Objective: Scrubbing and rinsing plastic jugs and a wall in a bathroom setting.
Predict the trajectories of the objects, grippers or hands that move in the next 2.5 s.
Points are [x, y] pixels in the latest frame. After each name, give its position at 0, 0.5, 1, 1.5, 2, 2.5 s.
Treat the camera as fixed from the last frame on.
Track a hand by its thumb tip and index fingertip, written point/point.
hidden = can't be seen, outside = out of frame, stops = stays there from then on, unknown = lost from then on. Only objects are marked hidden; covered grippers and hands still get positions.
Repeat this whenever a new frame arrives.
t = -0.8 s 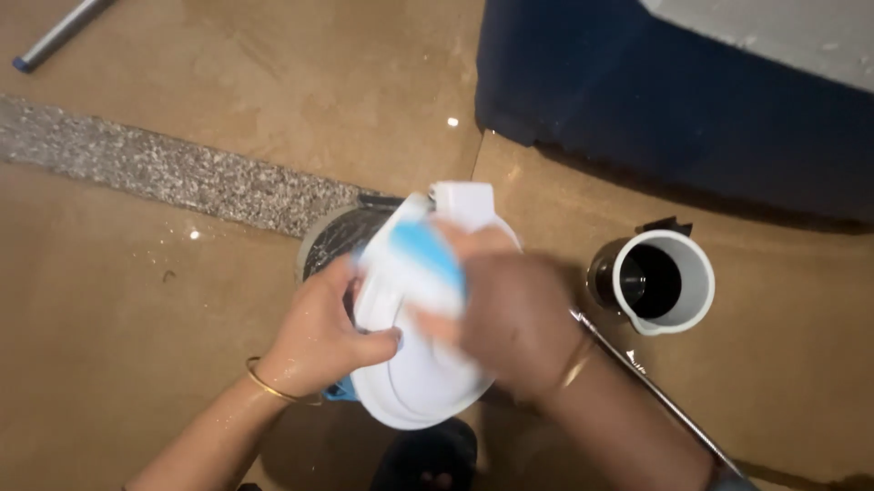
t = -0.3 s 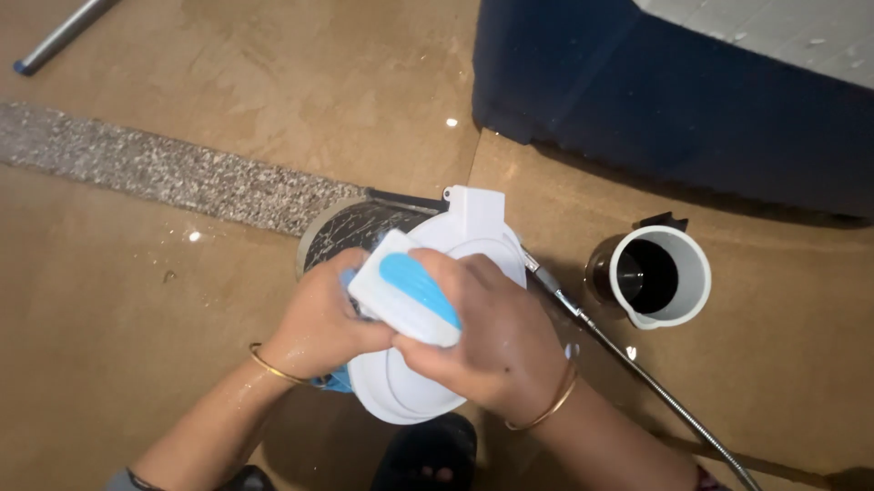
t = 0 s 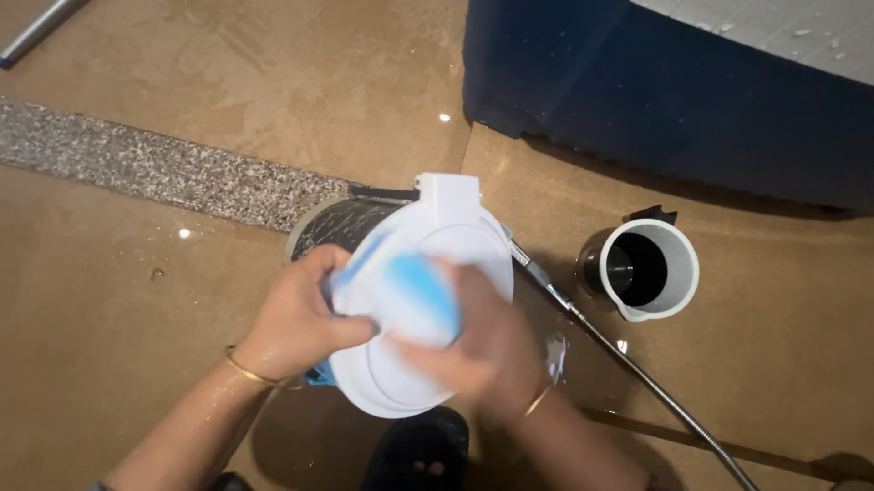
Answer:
round white plastic lid: [421, 306] [394, 241] [358, 194] [392, 197] [353, 190] [362, 214]
white and blue scrub brush: [403, 292] [494, 222] [445, 223] [398, 299] [368, 298] [374, 340]
left hand: [379, 325]/[360, 287] [334, 284]/[317, 255] [301, 260]/[289, 263] [343, 266]/[345, 264] [313, 271]/[349, 273] [327, 291]/[357, 294]
right hand: [427, 281]/[453, 233] [458, 256]/[497, 207] [433, 257]/[464, 186] [378, 335]/[419, 267] [365, 336]/[404, 272] [371, 361]/[407, 300]

